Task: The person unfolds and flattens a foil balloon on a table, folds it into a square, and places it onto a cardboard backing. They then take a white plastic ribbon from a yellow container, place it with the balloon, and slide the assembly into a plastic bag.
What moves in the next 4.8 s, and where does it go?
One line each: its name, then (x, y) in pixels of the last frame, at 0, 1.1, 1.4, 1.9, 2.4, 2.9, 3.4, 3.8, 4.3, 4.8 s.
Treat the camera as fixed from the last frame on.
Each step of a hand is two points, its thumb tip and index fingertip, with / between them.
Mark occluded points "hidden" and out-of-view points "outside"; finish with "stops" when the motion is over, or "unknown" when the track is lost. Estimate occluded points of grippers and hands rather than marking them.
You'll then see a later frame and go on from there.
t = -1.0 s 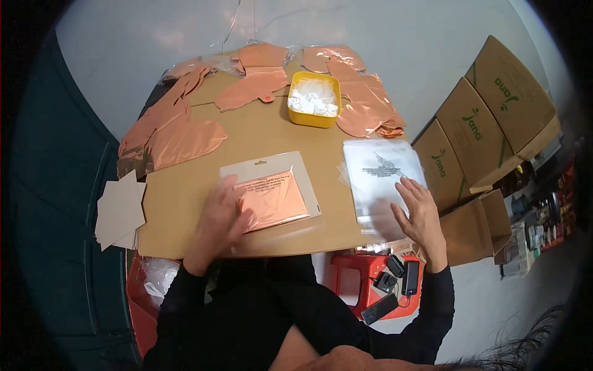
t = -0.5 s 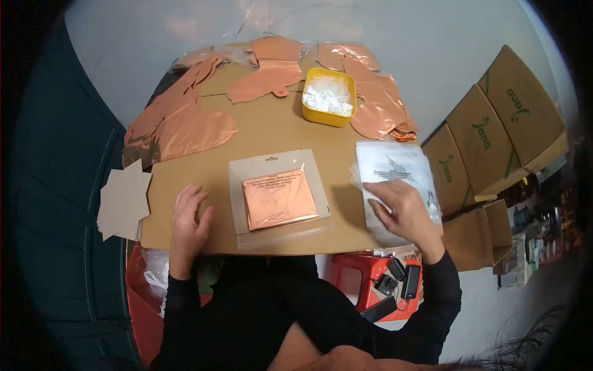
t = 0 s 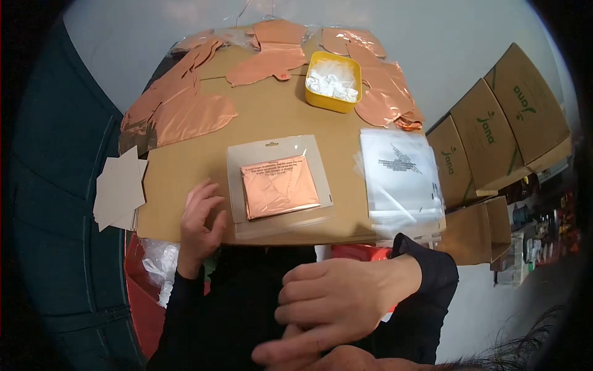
left hand: (221, 213)/(219, 200) (240, 239)/(240, 229) (241, 238)/(242, 228) (242, 238)/(240, 226) (243, 239)/(243, 222) (242, 239)/(244, 223) (237, 243)/(237, 224) (250, 252)/(253, 239) (231, 208)/(228, 205) (231, 177)/(228, 176)
right hand: (312, 338)/(271, 335) (347, 244)/(333, 229) (342, 234)/(331, 215) (334, 231)/(326, 206) (333, 231)/(323, 205) (333, 231)/(322, 207) (344, 234)/(334, 219) (345, 239)/(334, 223) (362, 119)/(365, 119) (349, 80)/(350, 82)

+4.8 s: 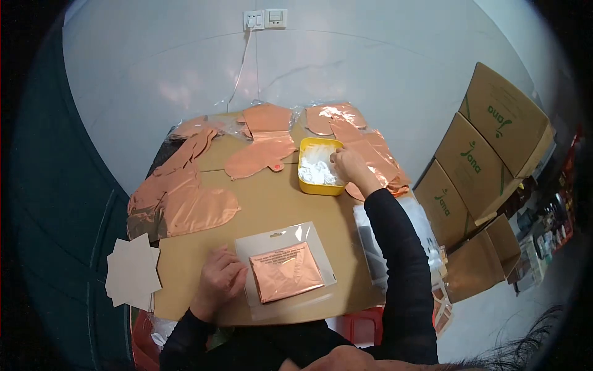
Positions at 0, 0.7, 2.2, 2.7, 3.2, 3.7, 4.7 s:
clear bag with folded copper foil balloon and cardboard backing: (285, 270) (285, 270) (287, 270) (285, 267) (301, 295) (295, 300) (282, 278)
left hand: (244, 269)/(242, 268) (244, 271)/(241, 273) (274, 287)/(269, 285) (287, 255)/(282, 232) (288, 286)/(270, 280) (301, 268)/(302, 243) (284, 241)/(283, 239)
right hand: (336, 162)/(337, 164) (344, 156)/(343, 155) (329, 288)/(340, 288) (329, 335)/(336, 342) (325, 326)/(308, 334) (326, 321)/(321, 335) (319, 264)/(322, 274)

